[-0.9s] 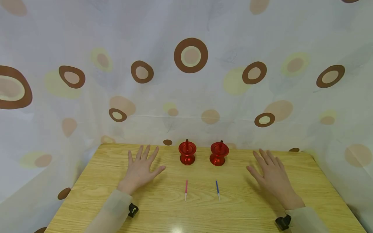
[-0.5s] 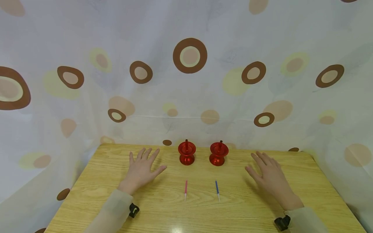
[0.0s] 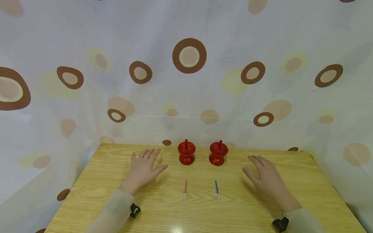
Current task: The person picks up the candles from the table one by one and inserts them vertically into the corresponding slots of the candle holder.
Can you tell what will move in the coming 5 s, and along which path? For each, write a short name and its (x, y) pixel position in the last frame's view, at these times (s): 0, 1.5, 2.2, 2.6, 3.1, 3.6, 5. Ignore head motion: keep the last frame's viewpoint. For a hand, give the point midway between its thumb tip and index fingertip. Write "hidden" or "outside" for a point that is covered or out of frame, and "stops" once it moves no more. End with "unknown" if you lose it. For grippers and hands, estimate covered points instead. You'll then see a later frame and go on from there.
left hand: (169, 155) (174, 155) (175, 155) (176, 155) (178, 158) (180, 156) (185, 148)
right hand: (248, 161) (236, 170) (232, 172) (229, 173) (223, 174) (215, 177) (201, 181)

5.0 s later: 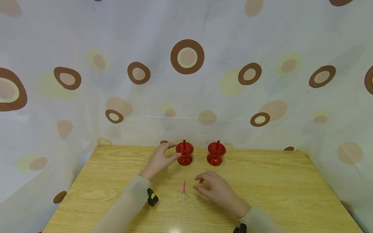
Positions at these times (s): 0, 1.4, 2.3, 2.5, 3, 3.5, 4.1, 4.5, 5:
pink candle: (184, 190) (184, 190) (184, 190) (184, 190) (184, 189) (185, 188) (184, 187) (186, 186) (188, 180)
right hand: (199, 181) (187, 186) (188, 186) (189, 186) (188, 186) (190, 188) (190, 188) (193, 186) (196, 180)

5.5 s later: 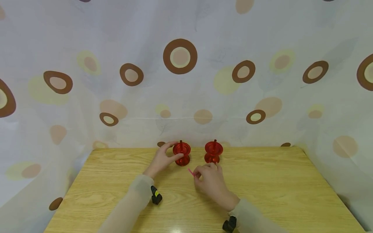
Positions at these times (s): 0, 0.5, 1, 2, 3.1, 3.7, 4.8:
pink candle: (194, 174) (194, 171) (194, 166) (190, 156) (186, 144) (182, 138) (181, 133)
right hand: (199, 175) (200, 171) (199, 167) (194, 154) (189, 142) (186, 136) (185, 133)

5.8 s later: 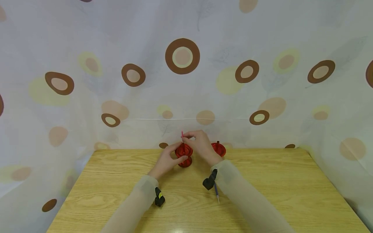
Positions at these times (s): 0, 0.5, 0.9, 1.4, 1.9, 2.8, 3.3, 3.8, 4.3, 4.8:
left hand: (189, 147) (189, 147) (189, 147) (189, 147) (189, 147) (183, 147) (180, 151) (184, 158) (186, 166) (190, 172)
right hand: (187, 137) (186, 138) (186, 138) (186, 139) (188, 139) (195, 147) (202, 152) (210, 157) (214, 163) (223, 168)

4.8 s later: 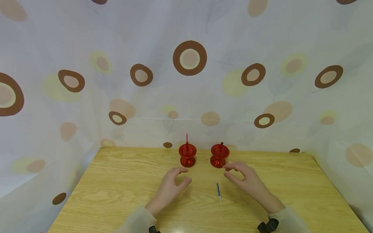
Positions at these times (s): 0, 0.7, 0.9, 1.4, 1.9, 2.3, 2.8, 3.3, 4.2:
left hand: (194, 172) (201, 180) (205, 182) (213, 184) (215, 186) (218, 187) (220, 187) (222, 188) (223, 189)
right hand: (226, 169) (231, 174) (232, 174) (234, 172) (234, 170) (234, 169) (234, 164) (234, 157) (229, 148)

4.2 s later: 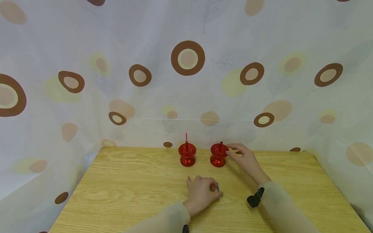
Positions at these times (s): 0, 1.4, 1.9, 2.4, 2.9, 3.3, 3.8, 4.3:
blue candle: (219, 190) (216, 189) (214, 187) (214, 183) (214, 174) (215, 168) (215, 159) (217, 151)
left hand: (223, 188) (218, 188) (215, 189) (215, 184) (217, 174) (218, 168) (219, 158) (220, 150)

